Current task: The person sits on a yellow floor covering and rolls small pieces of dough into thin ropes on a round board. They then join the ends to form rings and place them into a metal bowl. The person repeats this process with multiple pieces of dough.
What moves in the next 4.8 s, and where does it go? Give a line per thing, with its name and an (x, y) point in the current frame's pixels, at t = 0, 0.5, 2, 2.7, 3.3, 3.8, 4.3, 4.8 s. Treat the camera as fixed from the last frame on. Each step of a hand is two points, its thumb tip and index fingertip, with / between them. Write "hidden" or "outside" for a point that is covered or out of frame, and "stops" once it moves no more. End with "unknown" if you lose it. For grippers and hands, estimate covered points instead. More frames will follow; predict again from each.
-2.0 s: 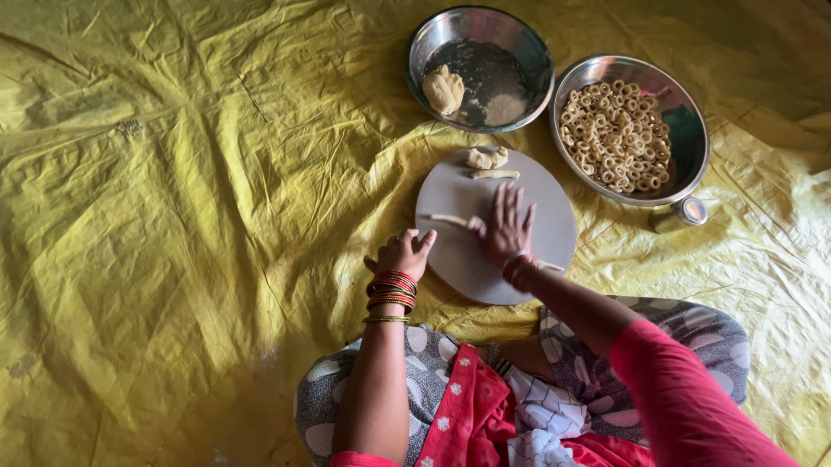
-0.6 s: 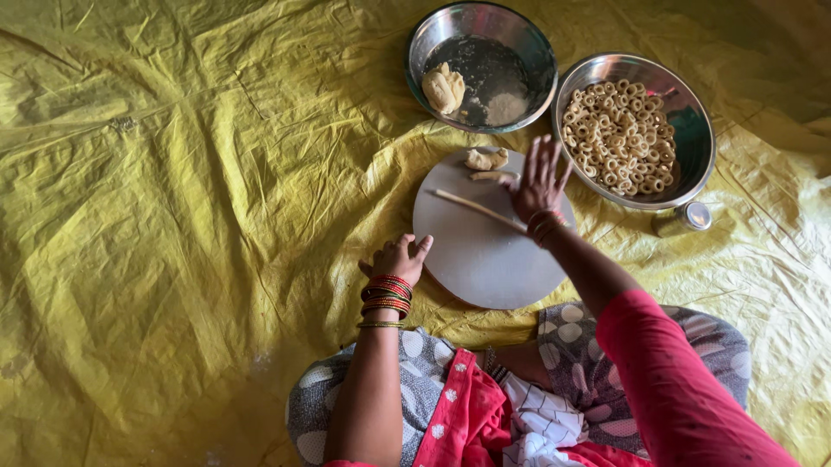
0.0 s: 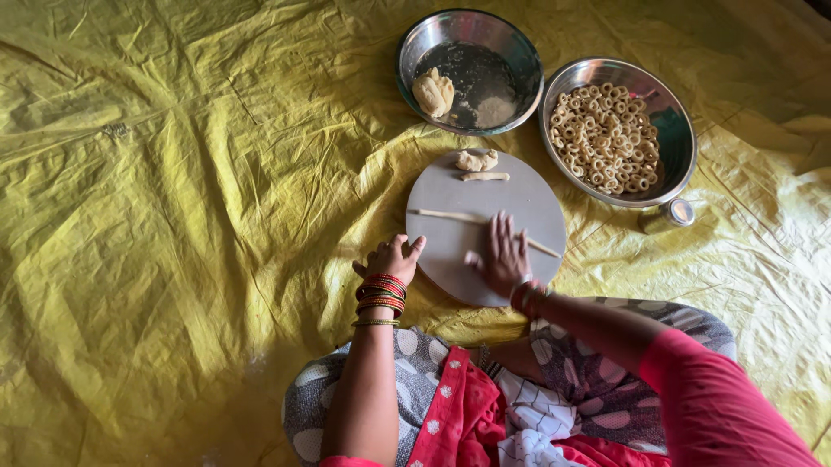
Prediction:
right hand: (469, 255)/(498, 217) (466, 285)/(485, 247) (480, 206)/(515, 173) (514, 177)/(547, 143) (499, 215)/(526, 177) (526, 187)/(556, 152) (516, 226)/(538, 185) (514, 218)/(538, 180)

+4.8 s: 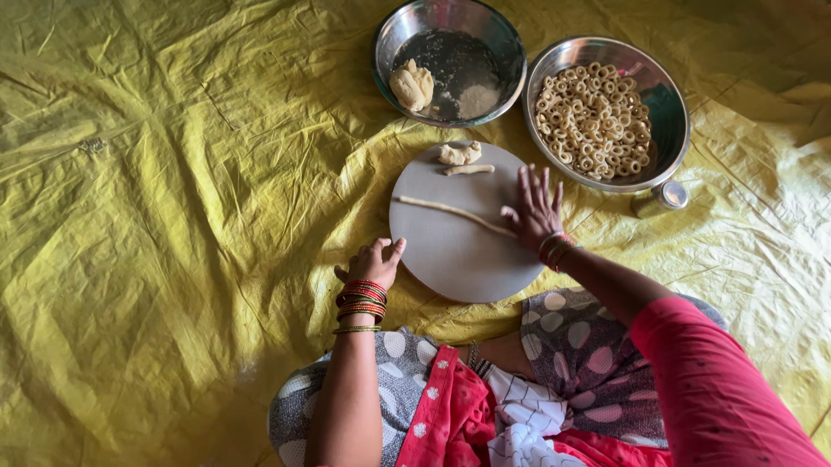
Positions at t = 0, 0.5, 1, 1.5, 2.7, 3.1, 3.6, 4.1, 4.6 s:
long thin dough rope: (474, 217) (479, 212) (478, 211) (478, 202) (480, 200) (485, 194) (465, 245) (458, 240) (454, 247)
left hand: (404, 240)/(386, 243) (405, 237)/(387, 241) (407, 238)/(389, 241) (408, 238)/(389, 239) (410, 236)/(391, 238) (409, 237)/(390, 237) (400, 230)/(381, 229) stops
right hand: (498, 211)/(521, 170) (525, 177)/(557, 141) (494, 183)/(523, 149) (489, 187)/(520, 150) (461, 213)/(488, 173) (476, 183)/(511, 154) (446, 236)/(469, 189) (433, 221)/(457, 173) (433, 232)/(452, 182)

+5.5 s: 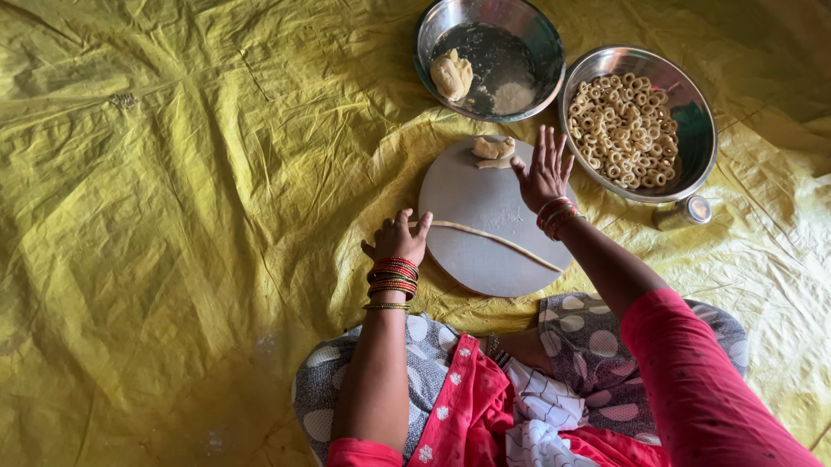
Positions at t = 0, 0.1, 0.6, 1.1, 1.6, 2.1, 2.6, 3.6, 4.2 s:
left hand: (430, 215)/(407, 211) (427, 219)/(406, 214) (424, 229)/(404, 214) (416, 233)/(401, 211) (418, 228)/(399, 210) (415, 229)/(398, 212) (412, 230)/(398, 214) (429, 231)/(418, 217) (494, 266)/(485, 252)
right hand: (511, 158)/(542, 128) (507, 171)/(534, 138) (528, 234)/(538, 209) (489, 199)/(515, 161) (477, 211)/(503, 168) (468, 228)/(490, 183) (506, 189)/(536, 150) (529, 259)/(536, 254) (528, 254)/(522, 246)

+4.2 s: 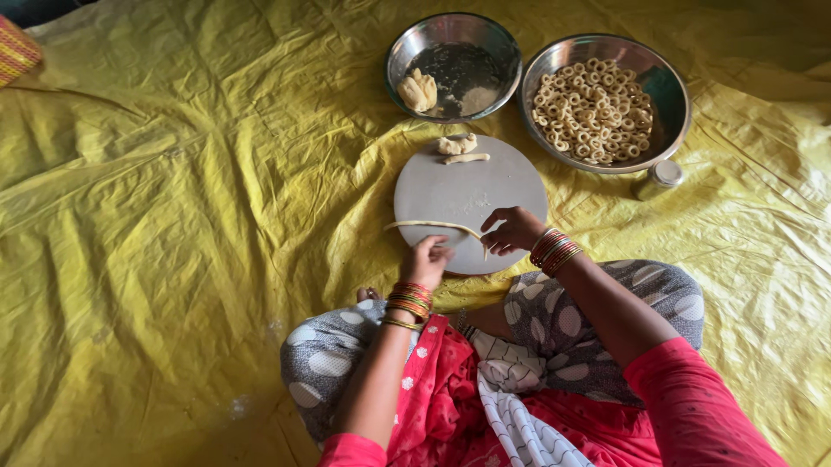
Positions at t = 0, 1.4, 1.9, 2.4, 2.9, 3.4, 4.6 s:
left hand: (453, 250)/(447, 239) (446, 228)/(439, 212) (446, 231)/(438, 209) (446, 237)/(453, 215) (436, 238)/(455, 218) (439, 240)/(436, 206) (440, 232)/(435, 219)
right hand: (486, 236)/(484, 231) (450, 246)/(449, 237) (451, 244)/(446, 237) (452, 249)/(447, 245) (454, 249)/(447, 245) (455, 242)/(449, 238) (455, 238)/(443, 222)

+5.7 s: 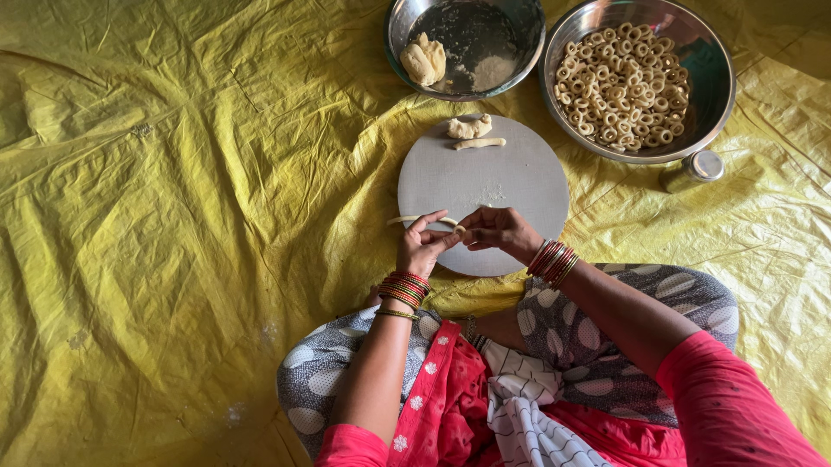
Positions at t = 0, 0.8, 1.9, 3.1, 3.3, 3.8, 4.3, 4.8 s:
long thin dough rope: (449, 222) (450, 223) (450, 225) (466, 209) (454, 205) (474, 230) (466, 207) (465, 207)
left hand: (455, 236)/(447, 212) (445, 223)/(444, 209) (428, 233)/(425, 222) (449, 219)/(445, 197) (477, 237)/(476, 205) (457, 221)/(457, 205) (433, 240)/(435, 246) (455, 249)/(448, 244)
right hand: (470, 235)/(462, 226) (468, 234)/(464, 232) (494, 211)/(497, 203) (509, 213)/(502, 204) (489, 222)/(481, 212) (482, 222)/(474, 210) (478, 258)/(465, 242) (475, 251)/(461, 231)

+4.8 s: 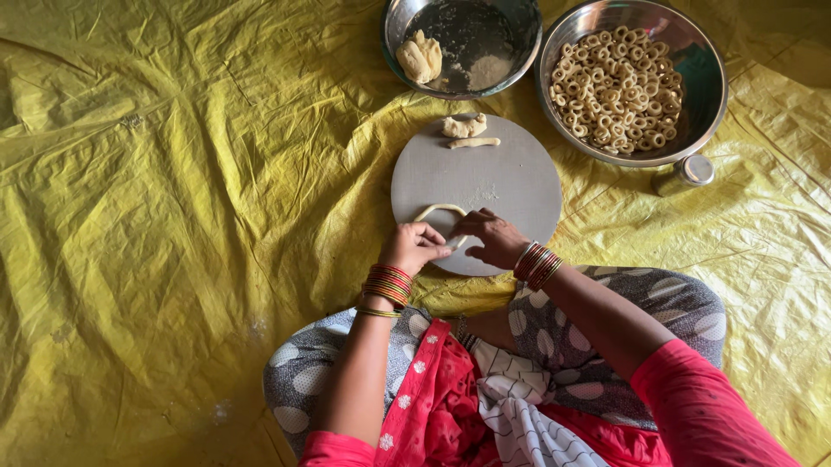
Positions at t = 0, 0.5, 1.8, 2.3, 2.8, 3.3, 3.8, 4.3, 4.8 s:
long thin dough rope: (458, 210) (455, 217) (448, 228) (449, 238) (449, 239) (454, 241) (455, 244) (449, 238) (451, 238)
left hand: (447, 252)/(441, 246) (438, 230)/(446, 218) (446, 221)/(448, 198) (438, 223)/(459, 205) (442, 223)/(453, 200) (440, 222)/(428, 198) (448, 232)/(443, 212) (437, 224)/(439, 205) (439, 226)/(441, 206)
right hand: (467, 255)/(454, 234) (474, 218)/(469, 200) (456, 235)/(450, 227) (458, 235)/(451, 231) (457, 234)/(452, 231) (466, 224)/(461, 219) (468, 224)/(469, 208) (460, 230)/(447, 217) (458, 230)/(449, 223)

